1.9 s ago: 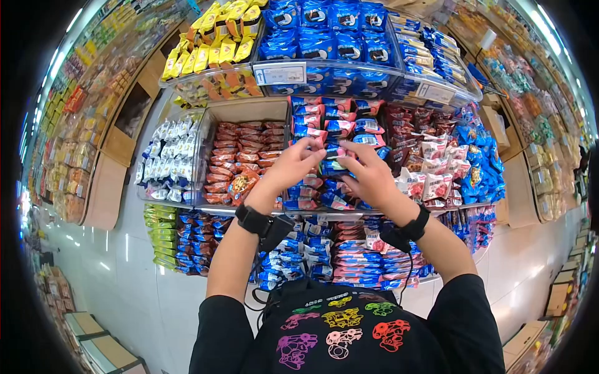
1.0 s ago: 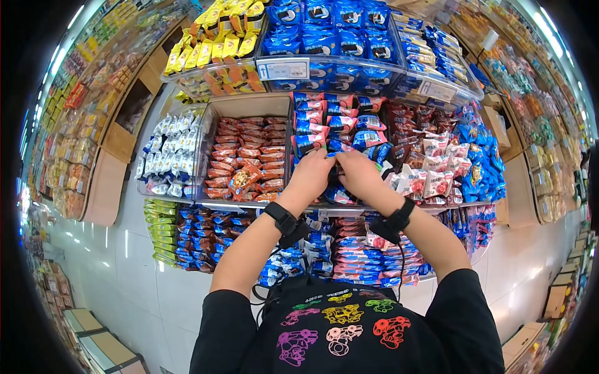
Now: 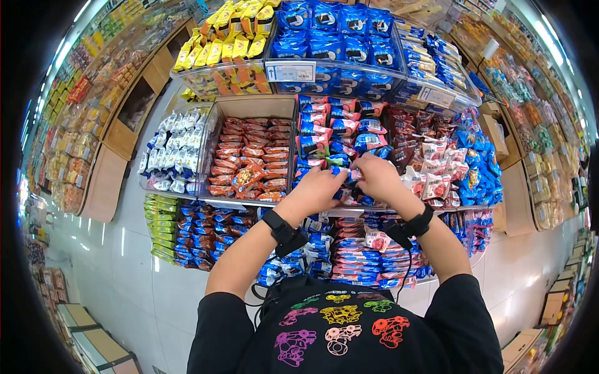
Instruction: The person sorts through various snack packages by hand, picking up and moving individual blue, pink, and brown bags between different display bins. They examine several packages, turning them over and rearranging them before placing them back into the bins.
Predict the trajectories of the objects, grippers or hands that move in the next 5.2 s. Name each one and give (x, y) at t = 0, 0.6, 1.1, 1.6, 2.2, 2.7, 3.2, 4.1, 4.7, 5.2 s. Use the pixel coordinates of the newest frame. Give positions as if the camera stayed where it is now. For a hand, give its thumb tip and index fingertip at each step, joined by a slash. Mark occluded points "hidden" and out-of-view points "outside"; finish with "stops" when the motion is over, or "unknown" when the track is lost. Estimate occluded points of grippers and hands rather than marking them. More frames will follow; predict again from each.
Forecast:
white and red snack packet: (411, 183) (411, 183) (411, 183) (401, 187) (420, 202) (426, 185) (417, 185) (402, 184) (398, 190) (398, 190)
blue and pink cookie packet: (344, 173) (351, 178) (344, 187) (337, 182) (337, 182) (337, 182) (337, 182) hidden hidden hidden
left hand: (339, 202)/(345, 173) (339, 186)/(347, 170) (341, 195)/(345, 179) (386, 207)/(385, 176) (405, 190)/(401, 198) (458, 195)/(465, 185) (441, 186)/(444, 170) (371, 163)/(364, 153) (358, 168)/(355, 154) (375, 175)/(374, 160)
right hand: (360, 181)/(355, 171) (362, 186)/(360, 168) (354, 197)/(352, 185) (406, 193)/(403, 176) (431, 214)/(431, 192) (472, 186)/(471, 183) (471, 187)/(476, 176) (415, 186)/(419, 163) (380, 161)/(372, 148) (388, 171)/(384, 157)

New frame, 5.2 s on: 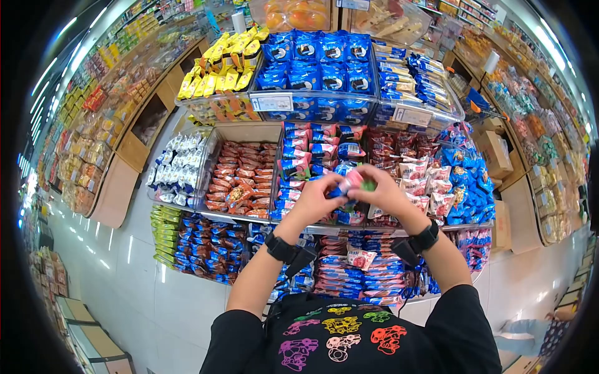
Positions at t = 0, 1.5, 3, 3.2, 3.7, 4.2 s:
blue, pink and green cookie packet: (352, 183) (337, 166) hidden hidden (351, 167) (351, 167)
left hand: (342, 194)/(342, 181) (328, 175)/(327, 162) (342, 159)/(345, 152) (343, 150)/(344, 142) (348, 149)/(347, 138) (345, 156)/(344, 146)
right hand: (351, 191)/(350, 178) (346, 172)/(343, 156) (359, 155)/(355, 144) (361, 148)/(353, 139) (357, 143)/(359, 140) (361, 146)/(360, 139)

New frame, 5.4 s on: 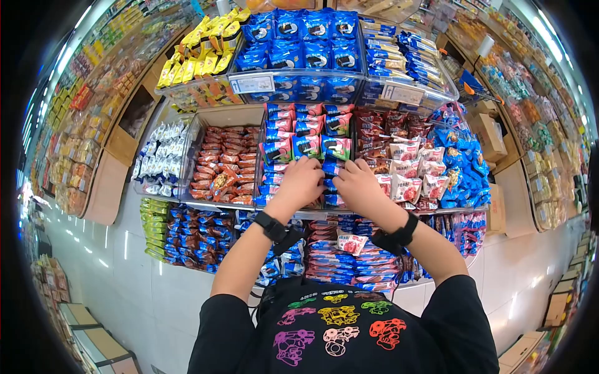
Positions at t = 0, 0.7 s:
left hand: (319, 186)/(319, 180) (296, 190)/(295, 182)
right hand: (341, 188)/(342, 187) (315, 202)/(316, 197)

